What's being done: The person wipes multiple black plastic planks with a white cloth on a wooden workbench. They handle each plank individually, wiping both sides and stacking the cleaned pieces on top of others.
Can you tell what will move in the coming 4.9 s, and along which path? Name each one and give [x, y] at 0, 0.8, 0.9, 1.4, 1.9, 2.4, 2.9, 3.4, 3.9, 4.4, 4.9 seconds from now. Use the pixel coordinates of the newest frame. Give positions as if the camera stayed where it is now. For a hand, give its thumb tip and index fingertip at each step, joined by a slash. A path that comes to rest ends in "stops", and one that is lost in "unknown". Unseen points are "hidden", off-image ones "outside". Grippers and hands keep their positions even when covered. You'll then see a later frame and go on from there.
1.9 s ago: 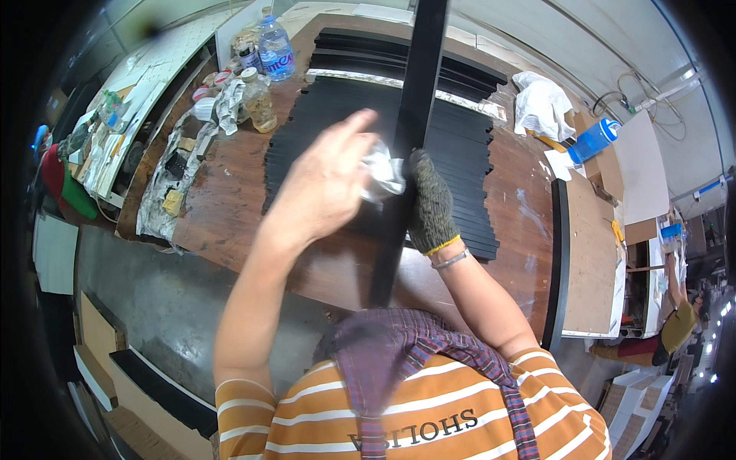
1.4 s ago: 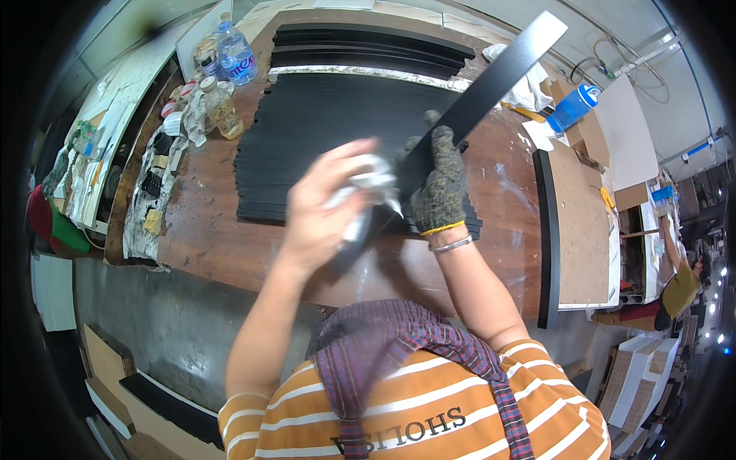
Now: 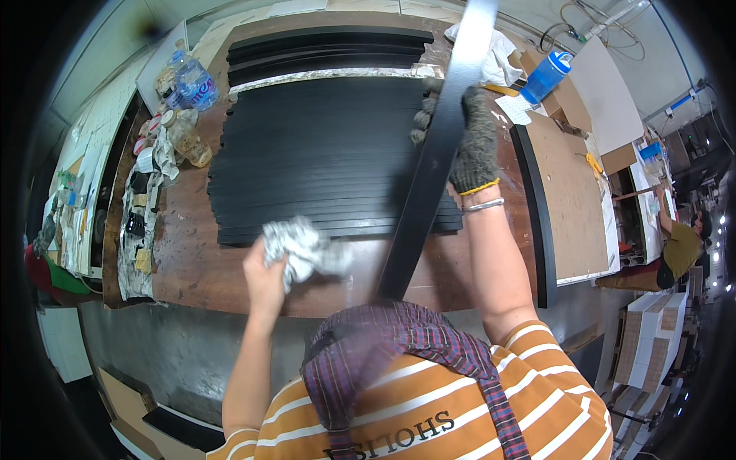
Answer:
long black plastic plank: [437, 155] [368, 213] [356, 222] [354, 274] [342, 267] [339, 239] [347, 242] stops
stained white cloth: [301, 251] [326, 176] [235, 129] [178, 194] [152, 300] [227, 273] [397, 269] [511, 270] [443, 257] [325, 272] [306, 276]
left hand: [282, 259]/[285, 239] [338, 186]/[310, 137] [234, 133]/[217, 118] [205, 199]/[197, 191] [176, 303]/[172, 298] [262, 276]/[232, 267] [357, 289]/[362, 267] [493, 284]/[507, 264] [346, 296]/[349, 274] [244, 275]/[245, 259] [293, 279]/[287, 260]
right hand: [475, 90]/[428, 87] [370, 232]/[361, 213] [369, 249]/[358, 239] [379, 308]/[355, 279] [341, 280]/[338, 262] [343, 246]/[342, 234] [494, 275]/[503, 267] [510, 292]/[512, 290] [495, 281]/[499, 281] [500, 278]/[502, 278] [504, 274]/[505, 277]

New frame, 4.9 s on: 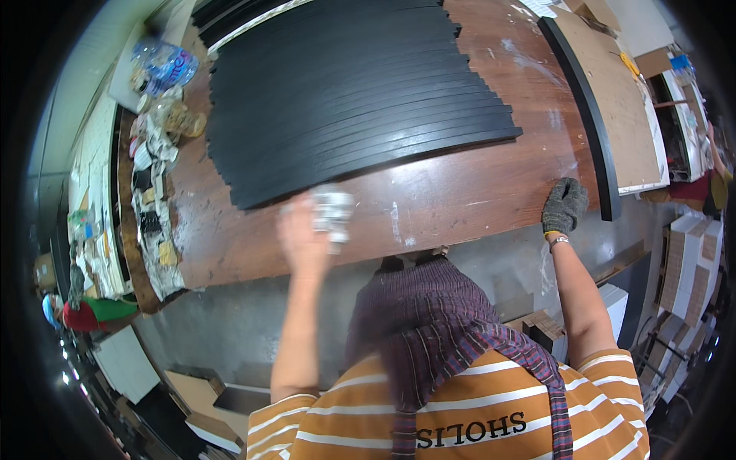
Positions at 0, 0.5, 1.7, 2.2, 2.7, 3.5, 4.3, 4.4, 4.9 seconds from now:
long black plastic plank: [379, 163] [379, 163] [379, 163] [379, 163] [379, 163] [379, 163] [379, 163] [379, 163] [346, 185]
stained white cloth: [331, 215] [196, 252] [163, 210] stops
row of black plastic planks: [345, 86] [345, 86] [346, 101] [345, 97] [343, 98] [348, 94] [322, 80] [317, 81] [295, 76]
yellowish plastic jar with white lid: [176, 116] [176, 116] [176, 116] [176, 116] [176, 116] [161, 131] [160, 123] stops
left hand: [328, 221]/[316, 202] [200, 251]/[181, 246] [199, 71]/[212, 78] [206, 60]/[220, 69] [198, 108]/[216, 112] [186, 137]/[168, 138] [197, 169]/[219, 156] [201, 176]/[221, 163] [207, 207]/[224, 191]
right hand: [562, 182]/[563, 186] [539, 135]/[536, 117] [462, 8]/outside outside [460, 23]/[457, 16] [483, 49]/[478, 41] [488, 64]/[487, 55] [492, 74]/[490, 66] [516, 125]/[509, 98]

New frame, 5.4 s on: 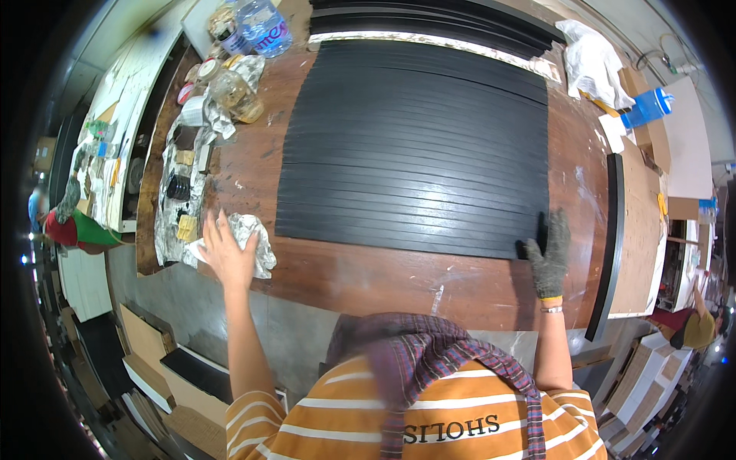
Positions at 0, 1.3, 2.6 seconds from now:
stained white cloth: [244, 244] [321, 194] [381, 239]
left hand: [233, 238]/[218, 215] [331, 218]/[326, 193] [351, 229]/[346, 194]
right hand: [528, 240]/[551, 212] [499, 216]/[515, 185] [418, 173]/[405, 141]

